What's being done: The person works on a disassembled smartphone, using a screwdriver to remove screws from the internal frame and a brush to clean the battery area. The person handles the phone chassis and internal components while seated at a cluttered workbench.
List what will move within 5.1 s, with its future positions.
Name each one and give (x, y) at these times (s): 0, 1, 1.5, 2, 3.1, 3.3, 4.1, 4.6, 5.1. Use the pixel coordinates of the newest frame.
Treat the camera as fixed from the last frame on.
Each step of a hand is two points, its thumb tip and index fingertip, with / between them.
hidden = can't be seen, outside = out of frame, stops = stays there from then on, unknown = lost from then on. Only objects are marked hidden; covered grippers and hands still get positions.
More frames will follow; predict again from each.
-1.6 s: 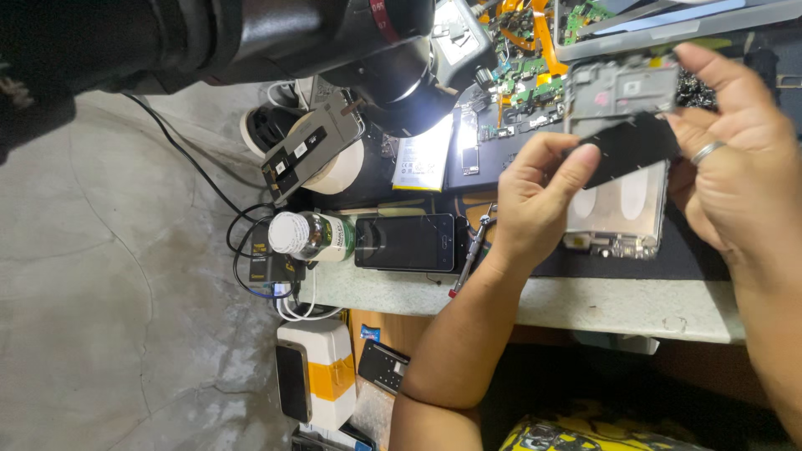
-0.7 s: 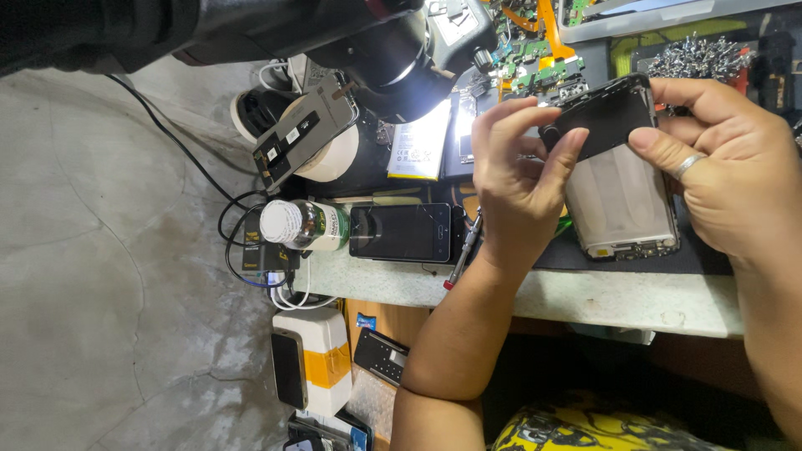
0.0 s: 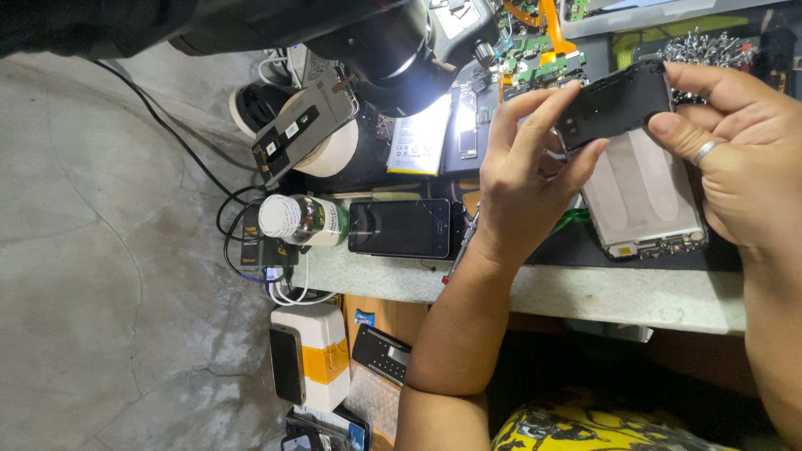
smartphone chassis: (635, 165) (632, 180) (627, 177) (630, 173) (640, 197) (631, 197) (658, 223) (630, 197) (635, 183)
black motherboard cover with camera window: (613, 105) (631, 117) (628, 113) (630, 113) (635, 133) (626, 140) (648, 145) (619, 131) (634, 126)
left hand: (602, 145)/(572, 94) (589, 146)/(584, 121) (614, 168)/(566, 87) (613, 154)/(576, 93) (588, 146)/(588, 132) (588, 147)/(586, 145) (565, 143)/(593, 140) (582, 154)/(580, 138) (586, 150)/(587, 138)
right hand: (656, 116)/(658, 68) (676, 98)/(667, 86) (675, 94)/(660, 90) (675, 94)/(654, 89) (664, 101)/(656, 106) (656, 114)/(649, 109) (672, 111)/(655, 124) (653, 121)/(642, 131) (661, 128)/(683, 155)

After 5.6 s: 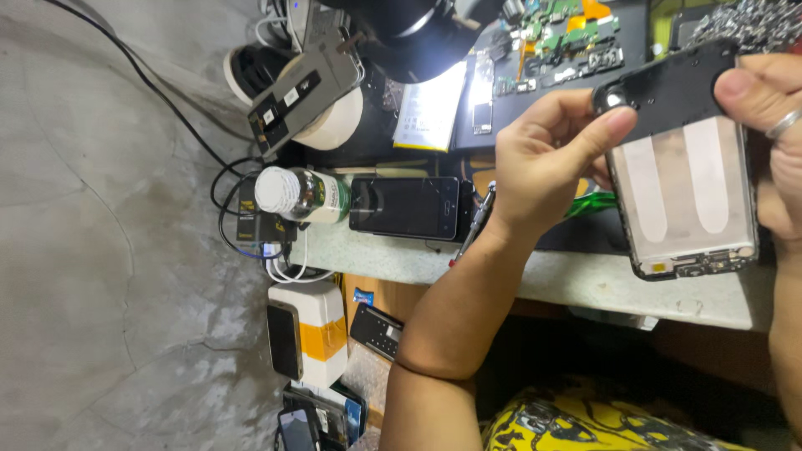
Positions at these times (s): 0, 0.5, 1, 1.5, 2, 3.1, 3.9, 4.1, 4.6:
smartphone chassis: (679, 165) (656, 178) (666, 200) (677, 273) (678, 234) (662, 229) (661, 234) (653, 231) (665, 230)
black motherboard cover with camera window: (665, 91) (659, 105) (667, 128) (605, 255) (601, 231) (584, 231) (585, 236) (584, 233) (588, 229)
green toothbrush: (594, 202) (594, 202) (594, 202) (594, 202) (608, 176) (603, 182) stops
left hand: (616, 120)/(616, 117) (617, 120)/(609, 123) (631, 147)/(615, 138) (584, 291)/(577, 278) (543, 206)/(554, 180) (527, 169)/(538, 152) (448, 190)/(435, 179) (454, 216)/(446, 206) (477, 250)/(472, 233)
right hand: (728, 80)/(693, 81) (721, 98)/(693, 96) (702, 151)/(732, 80) (668, 323)/(618, 259) (657, 291)/(617, 230) (602, 273)/(613, 236) (608, 271)/(613, 236) (613, 269)/(613, 234) (585, 274)/(611, 235)

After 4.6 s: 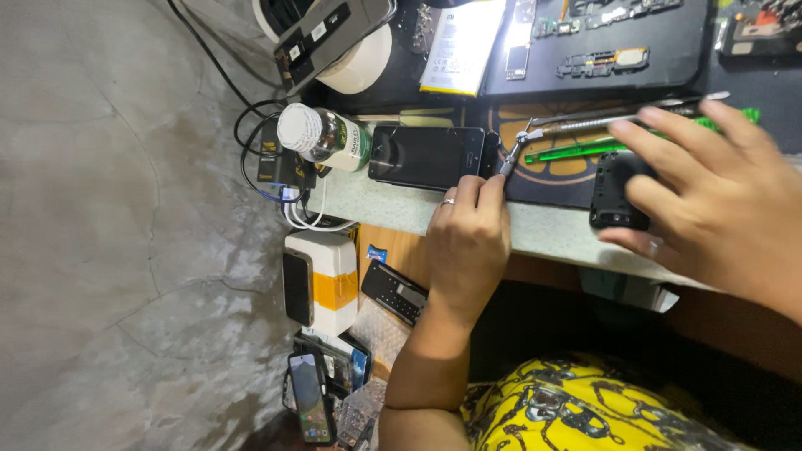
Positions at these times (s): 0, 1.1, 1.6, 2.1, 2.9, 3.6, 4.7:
smartphone chassis: (689, 195) (689, 195) (689, 195) (689, 195) (689, 195) (758, 200) (756, 200)
black motherboard cover with camera window: (620, 192) (620, 192) (620, 192) (620, 192) (620, 192) (659, 208) outside
red-capped precision screwdriver: (511, 160) (652, 103) (661, 97) (637, 80) (624, 64) (526, 54) (643, 165)
left hand: (500, 198)/(497, 179) (620, 107)/(626, 86) (631, 104)/(634, 54) (613, 85)/(590, 62) (585, 70)/(558, 50) (544, 58)/(490, 0) (651, 198)/(639, 158)
right hand: (614, 231)/(649, 190) (715, 117)/(755, 67) (716, 120)/(738, 81) (720, 109)/(747, 69) (752, 100)/(765, 93) (617, 241)/(629, 197) outside

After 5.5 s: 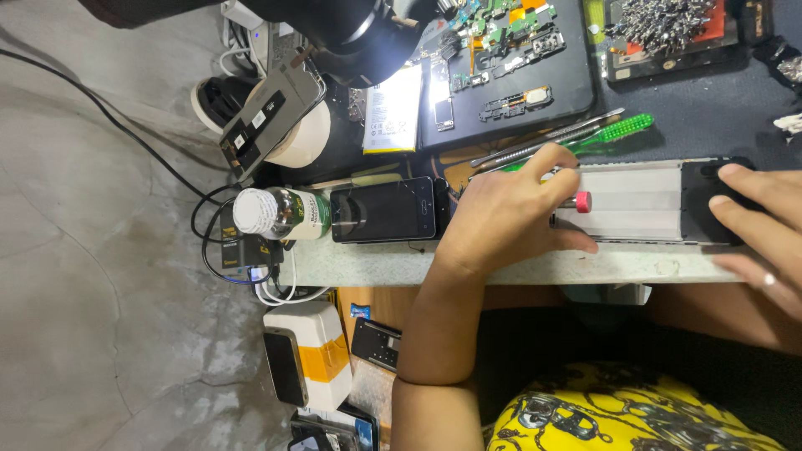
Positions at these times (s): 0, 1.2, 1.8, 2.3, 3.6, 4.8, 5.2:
smartphone chassis: (652, 203) (623, 189) (620, 196) (615, 196) (558, 231) (558, 231) (533, 235)
black motherboard cover with camera window: (716, 200) (698, 172) (696, 176) (692, 169) (665, 228) hidden hidden
red-capped precision screwdriver: (561, 202) (532, 175) (526, 173) (538, 190) (508, 210) (533, 274) (534, 268)
black bottom speaker module: (516, 103) (516, 103) (516, 103) (516, 103) (563, 155) (528, 207) (527, 207)
left hand: (594, 247)/(562, 197) (520, 166)/(528, 164) (513, 167)/(515, 161) (529, 184)/(529, 179) (534, 194)/(538, 166) (540, 248)/(524, 237) (538, 249)/(524, 233)
right hand: (717, 242)/(713, 189) (677, 222)/(694, 189) (670, 233)/(680, 195) (664, 227)/(668, 206) (588, 128)/(570, 127) (566, 180)/(539, 177) (579, 201)/(532, 192)

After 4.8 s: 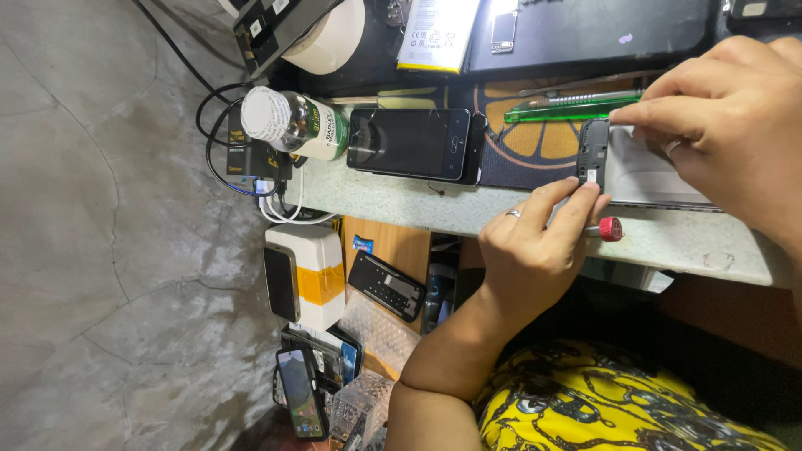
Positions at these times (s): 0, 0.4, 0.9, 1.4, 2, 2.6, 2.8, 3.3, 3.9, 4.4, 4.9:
smartphone chassis: (658, 173) (646, 173) (643, 171) (647, 171) (654, 172) (643, 176) (643, 176) (646, 158) (659, 161) (661, 154) (667, 146)
red-capped precision screwdriver: (589, 229) (592, 222) (593, 218) (592, 223) (595, 226) (598, 238) (580, 220) (617, 246) (584, 250) (592, 234) (572, 248)
black bottom speaker module: (591, 153) (589, 153) (590, 151) (591, 149) (593, 152) (596, 150) (601, 154) (598, 147) (592, 149) (599, 137) (597, 153)
left hand: (605, 201)/(591, 184) (602, 201)/(591, 180) (603, 196)/(590, 176) (601, 199)/(591, 178) (599, 201)/(589, 180) (575, 215)/(588, 187) (567, 204)/(585, 182) (576, 203)/(578, 196) (566, 215)/(585, 185) (571, 208)/(588, 181) (561, 217)/(584, 183)
right hand: (655, 124)/(624, 115) (661, 155)/(607, 134) (667, 166)/(602, 137) (669, 172)/(597, 148) (650, 173)/(598, 152) (645, 156)/(597, 146) (618, 153)/(600, 145) (657, 171)/(609, 148) (644, 181)/(606, 154) (626, 193)/(602, 160) (602, 204)/(606, 164)

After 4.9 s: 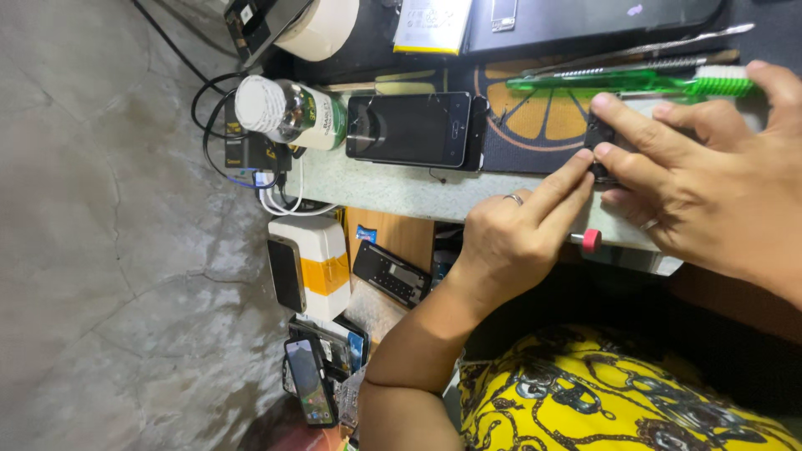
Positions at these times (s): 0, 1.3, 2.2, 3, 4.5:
smartphone chassis: (670, 133) (648, 145) (658, 147) (655, 144) (792, 126)
red-capped precision screwdriver: (574, 238) (593, 233) (588, 232) (510, 117) (538, 100)
black bottom speaker module: (600, 138) (597, 140) (600, 140) (611, 139) (623, 136)
left hand: (562, 206)/(586, 171) (572, 200)/(578, 176) (573, 197)/(580, 179) (528, 118)/(555, 102) (543, 99)/(540, 90)
right hand: (605, 191)/(609, 149) (616, 191)/(612, 149) (627, 189)/(612, 149) (612, 170)/(623, 152) (625, 114)/(646, 88)

